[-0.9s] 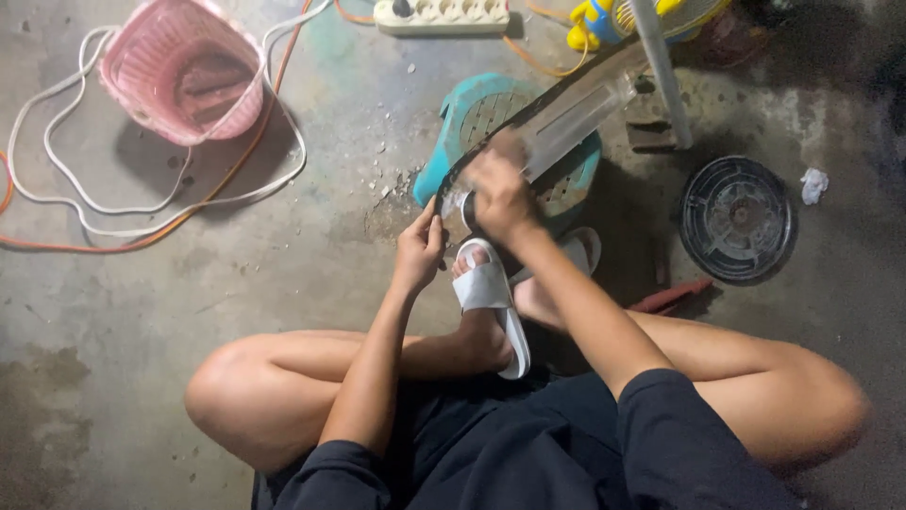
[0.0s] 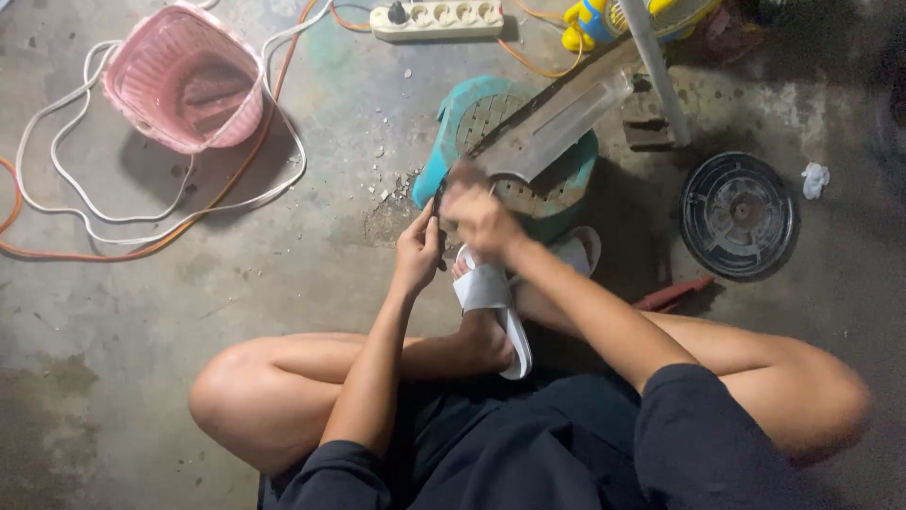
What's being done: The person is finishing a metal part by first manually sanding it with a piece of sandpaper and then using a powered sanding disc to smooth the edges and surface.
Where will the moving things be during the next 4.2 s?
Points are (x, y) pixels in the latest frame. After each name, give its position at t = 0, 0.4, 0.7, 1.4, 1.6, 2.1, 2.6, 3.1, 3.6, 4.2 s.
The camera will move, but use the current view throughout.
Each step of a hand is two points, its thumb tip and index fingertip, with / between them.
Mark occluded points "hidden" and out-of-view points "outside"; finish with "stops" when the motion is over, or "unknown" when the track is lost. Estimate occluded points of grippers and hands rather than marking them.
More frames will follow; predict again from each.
brown piece of sandpaper: (466, 181) (473, 169) (481, 161) (463, 182) (493, 153) (500, 151) (476, 164) (467, 179) (491, 154) (503, 152)
right hand: (461, 220)/(441, 213) (472, 203)/(449, 200) (483, 194)/(456, 191) (456, 225)/(433, 210) (470, 187)/(451, 179) (482, 182)/(461, 167) (464, 198)/(449, 199) (453, 217)/(431, 203) (471, 185)/(453, 172) (476, 180)/(460, 171)

